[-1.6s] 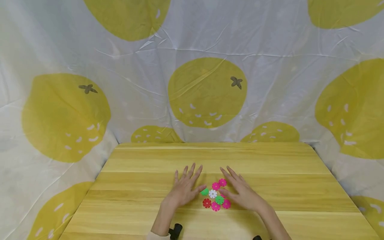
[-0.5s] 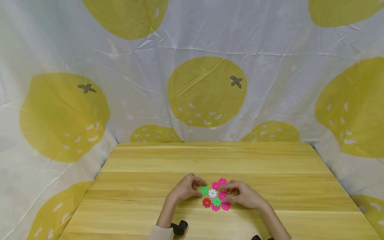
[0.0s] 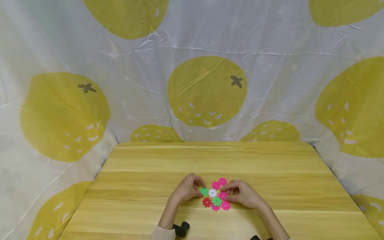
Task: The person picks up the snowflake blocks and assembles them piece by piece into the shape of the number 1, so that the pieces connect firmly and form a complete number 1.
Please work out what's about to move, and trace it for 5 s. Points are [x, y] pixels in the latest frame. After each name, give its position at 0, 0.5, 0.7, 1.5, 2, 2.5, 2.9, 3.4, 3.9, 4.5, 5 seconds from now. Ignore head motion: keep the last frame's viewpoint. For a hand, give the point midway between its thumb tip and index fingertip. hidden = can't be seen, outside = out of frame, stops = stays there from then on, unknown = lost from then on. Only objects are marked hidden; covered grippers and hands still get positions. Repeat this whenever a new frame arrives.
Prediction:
green snowflake block: [203, 191] [203, 192] [204, 193] [207, 188] [212, 186] [212, 183] [213, 182] [214, 181] [213, 181] [206, 180] [204, 180]
pink snowflake block: [223, 195] [225, 194] [226, 193] [225, 185] [220, 185] [220, 183] [220, 182] [220, 182] [219, 181] [212, 180] [211, 181]
left hand: [200, 194] [200, 194] [200, 193] [203, 187] [207, 185] [208, 183] [209, 182] [209, 181] [208, 181] [202, 179] [200, 180]
right hand: [219, 196] [221, 195] [222, 191] [221, 185] [216, 184] [217, 182] [217, 180] [217, 179] [216, 179] [221, 186] [223, 201]

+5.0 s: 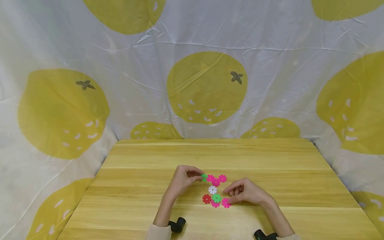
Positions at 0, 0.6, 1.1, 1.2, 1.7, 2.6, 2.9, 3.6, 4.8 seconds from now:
pink snowflake block: [226, 203] [226, 203] [226, 202] [226, 201] [227, 201] [228, 186] [226, 180] [222, 179] [220, 177]
right hand: [223, 198] [223, 202] [223, 203] [223, 202] [223, 203] [225, 184] [222, 179] [219, 178] [218, 176]

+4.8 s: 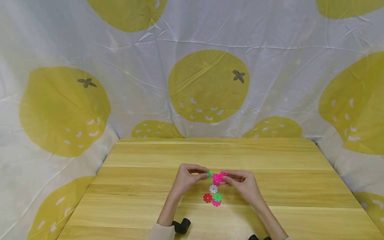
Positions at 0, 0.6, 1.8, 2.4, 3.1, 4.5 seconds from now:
green snowflake block: [209, 175] [210, 176] [206, 175] [203, 177] [194, 175] [192, 175]
pink snowflake block: [215, 177] [216, 177] [212, 177] [210, 178] [201, 176] [199, 175]
pink snowflake block: [221, 177] [222, 177] [218, 177] [216, 179] [208, 176] [205, 176]
left hand: [206, 174] [206, 175] [203, 173] [213, 179] [205, 177] [203, 176]

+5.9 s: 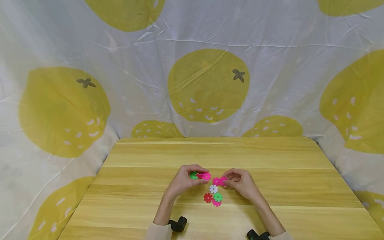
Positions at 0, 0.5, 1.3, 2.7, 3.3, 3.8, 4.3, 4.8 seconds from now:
pink snowflake block: [200, 176] [201, 176] [201, 176] [201, 176] [200, 176] [198, 175] [190, 174] [191, 175]
pink snowflake block: [206, 177] [207, 177] [208, 178] [208, 178] [206, 177] [205, 176] [196, 174] [197, 175]
pink snowflake block: [223, 181] [218, 176] [214, 178] [214, 177] [213, 177] [212, 177] [202, 174] [203, 174]
right hand: [220, 180] [216, 175] [213, 178] [212, 177] [212, 176] [212, 175] [219, 176] [214, 180]

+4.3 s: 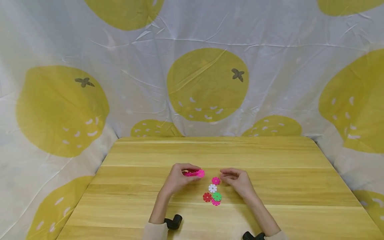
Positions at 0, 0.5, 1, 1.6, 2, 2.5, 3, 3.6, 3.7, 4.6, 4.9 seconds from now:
pink snowflake block: [189, 174] [190, 175] [191, 175] [191, 176] [193, 177] [196, 177] stops
pink snowflake block: [195, 174] [196, 175] [197, 175] [197, 176] [198, 177] [202, 177] stops
pink snowflake block: [201, 173] [202, 174] [203, 175] [203, 176] [204, 177] [208, 177] stops
pink snowflake block: [216, 181] [216, 181] [215, 181] [217, 180] [219, 177] [220, 173] [217, 175] [214, 176] stops
left hand: [198, 175] [199, 175] [200, 176] [201, 177] stops
right hand: [218, 175] [213, 179] [212, 181] [213, 181] [215, 179] [216, 173] [214, 174] stops

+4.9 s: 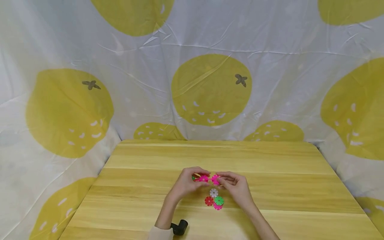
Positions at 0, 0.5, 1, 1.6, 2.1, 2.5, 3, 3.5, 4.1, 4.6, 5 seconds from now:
pink snowflake block: [204, 179] [202, 179] [202, 179] [195, 178] [195, 179] [196, 180] stops
pink snowflake block: [210, 179] [209, 179] [208, 179] [201, 179] [201, 180] [201, 182] stops
pink snowflake block: [216, 179] [215, 180] [214, 181] [207, 180] [207, 181] [207, 183] stops
green snowflake block: [219, 201] [219, 201] [219, 201] [219, 201] [219, 200] [219, 200] [217, 195] [215, 187] [217, 181] stops
right hand: [214, 178] [214, 178] [214, 179] [213, 186] [214, 199] [214, 202] [213, 197] [213, 187] [214, 181] stops

